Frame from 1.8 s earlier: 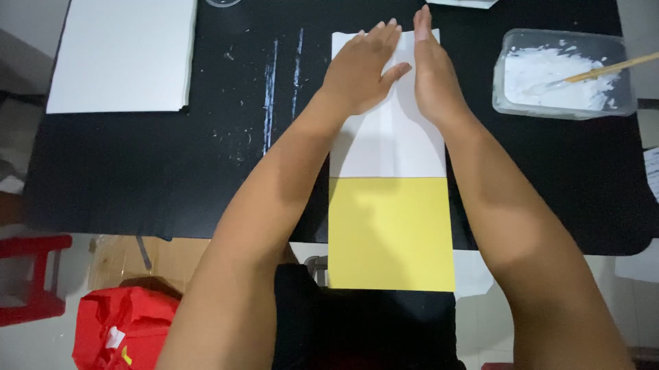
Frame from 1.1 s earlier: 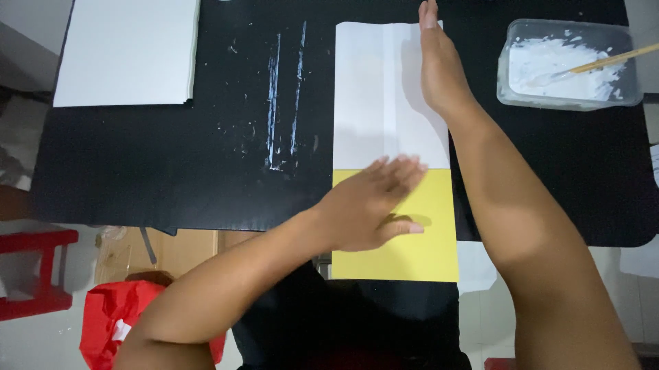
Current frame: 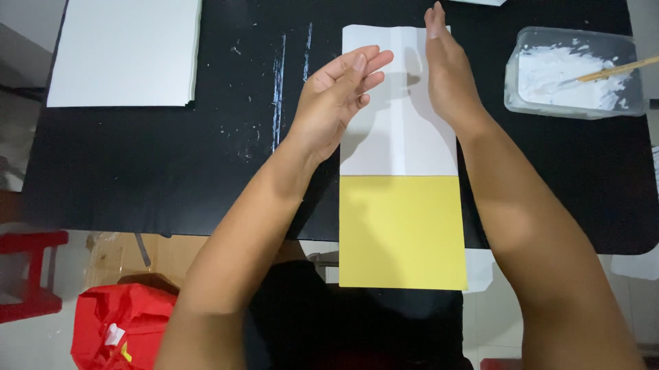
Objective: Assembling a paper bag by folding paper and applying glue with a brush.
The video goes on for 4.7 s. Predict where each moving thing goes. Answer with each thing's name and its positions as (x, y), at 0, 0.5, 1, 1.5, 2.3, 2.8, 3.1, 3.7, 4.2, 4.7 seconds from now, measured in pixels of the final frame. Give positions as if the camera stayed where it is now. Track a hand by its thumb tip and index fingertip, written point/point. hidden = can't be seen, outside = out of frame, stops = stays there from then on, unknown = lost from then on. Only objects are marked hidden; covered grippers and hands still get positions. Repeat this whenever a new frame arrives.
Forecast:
left hand: (361, 59)/(376, 51) (349, 56)/(378, 45) (367, 70)/(390, 46) (376, 78)/(393, 45) (367, 71)/(392, 45) (372, 74)/(394, 49) (373, 77)/(394, 48) (362, 70)/(385, 42) (354, 71)/(378, 60) (383, 100)/(402, 90)
right hand: (434, 30)/(438, 2) (393, 53)/(397, 40) (389, 53)/(391, 46) (394, 51)/(397, 47) (406, 45)/(408, 38) (394, 49)/(392, 44) (399, 48)/(399, 49) (414, 37)/(413, 42) (453, 72)/(496, 91) (492, 306)/(495, 298)

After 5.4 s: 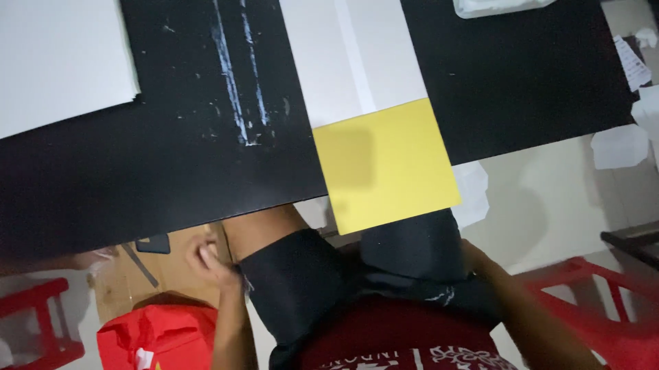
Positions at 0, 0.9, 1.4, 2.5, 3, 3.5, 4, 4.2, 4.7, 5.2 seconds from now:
left hand: (199, 250)/(206, 242) (192, 208)/(228, 199) (281, 269)/(297, 234) (363, 98)/(366, 55) (334, 37)/(305, 7) (328, 33)/(294, 9) (307, 24)/(301, 4) (308, 23)/(303, 10) (325, 22)/(323, 2) (334, 32)/(336, 3)
right hand: (446, 254)/(442, 247) (456, 239)/(459, 236) (444, 166)/(428, 142) (378, 115)/(362, 88) (367, 12)/(371, 18) (355, 15)/outside (357, 8)/outside (353, 3)/outside (359, 13)/outside (358, 25)/outside

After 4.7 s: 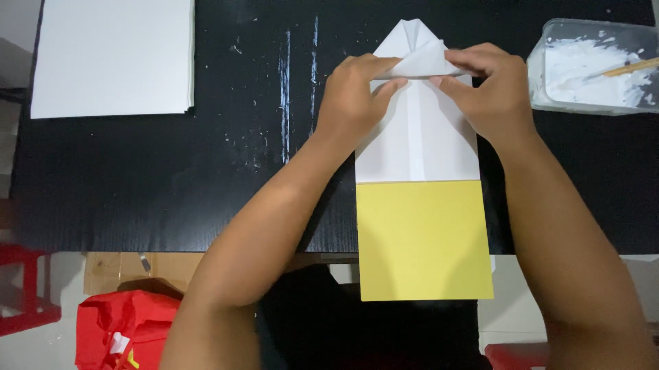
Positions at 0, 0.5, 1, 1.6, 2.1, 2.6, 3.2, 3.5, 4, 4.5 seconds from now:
left hand: (400, 80)/(402, 60) (407, 93)/(417, 66) (409, 127)/(423, 107) (398, 146)/(408, 122) (398, 157)/(409, 127) (431, 98)/(431, 40) (431, 112)/(437, 34) (432, 112)/(439, 35) (426, 160)/(430, 88) (401, 136)/(413, 64)
right hand: (435, 79)/(444, 50) (434, 92)/(436, 66) (448, 85)/(421, 78) (425, 120)/(405, 91) (414, 124)/(420, 65) (408, 127)/(430, 55) (425, 106)/(452, 57) (429, 106)/(450, 62) (437, 101)/(448, 59) (449, 108)/(447, 61)

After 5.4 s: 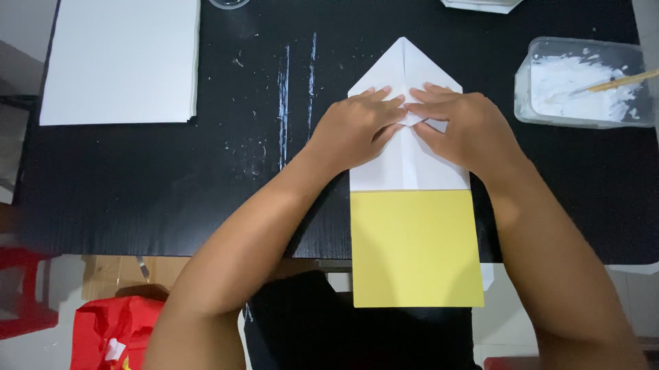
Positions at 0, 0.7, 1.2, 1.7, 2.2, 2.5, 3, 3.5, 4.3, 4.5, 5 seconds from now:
white and yellow paper bag: (411, 173) (409, 173) (411, 173) (411, 173) (412, 172) (410, 173) (411, 173) (411, 172) (393, 191) (392, 200) (391, 224)
left hand: (397, 127)/(408, 112) (401, 127)/(411, 104) (399, 129)/(411, 104) (398, 127)/(409, 98) (398, 125)/(404, 100) (395, 114)/(397, 103) (393, 109)/(387, 94) (393, 112)/(392, 105) (386, 103)/(371, 72) (382, 112)/(370, 86) (380, 104)/(381, 98)
right hand: (417, 125)/(405, 104) (405, 127)/(401, 122) (409, 129)/(406, 122) (417, 96)/(414, 107) (408, 121)/(404, 118) (407, 96)/(408, 100) (403, 86)/(405, 86) (421, 77)/(451, 64) (391, 114)/(415, 85) (386, 120)/(404, 85) (372, 150)/(382, 105)

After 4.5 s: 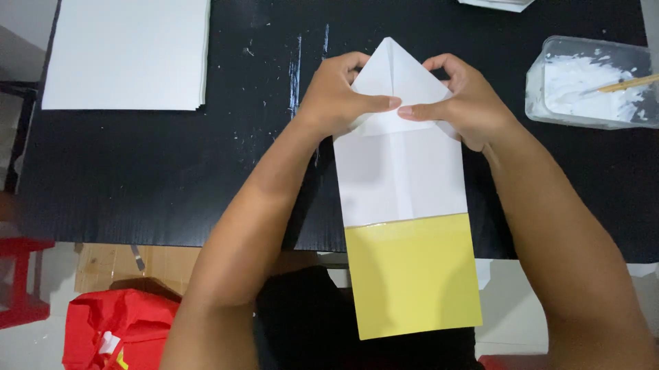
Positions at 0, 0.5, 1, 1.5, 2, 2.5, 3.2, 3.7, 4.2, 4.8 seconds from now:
white and yellow paper bag: (403, 193) (401, 217) (404, 223) (412, 217) (417, 222) (420, 211) (420, 215) (425, 212) (427, 209) (423, 206)
left hand: (397, 103)/(384, 77) (397, 94)/(395, 89) (398, 103)/(392, 94) (389, 102)/(395, 109) (399, 102)/(404, 96) (392, 97)/(393, 112) (406, 92)/(412, 83) (385, 95)/(411, 75) (397, 128)/(421, 103) (407, 113)/(400, 96)
right hand: (400, 112)/(418, 77) (385, 141)/(395, 96) (383, 149)/(389, 100) (396, 139)/(402, 92) (391, 151)/(393, 94) (402, 129)/(413, 82) (398, 132)/(407, 74) (408, 124)/(418, 67) (414, 123)/(424, 66) (418, 97)/(430, 60)

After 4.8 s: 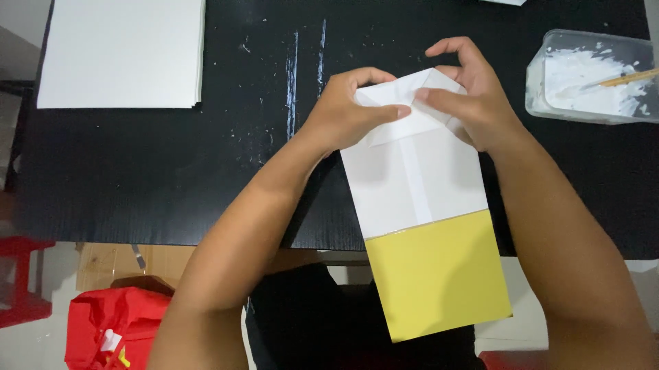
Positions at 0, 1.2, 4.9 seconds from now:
white and yellow paper bag: (422, 203) (418, 208) (410, 195)
left hand: (406, 110)/(399, 92) (405, 116)/(401, 82) (409, 140)/(419, 137)
right hand: (417, 94)/(429, 55) (401, 106)/(418, 52) unknown

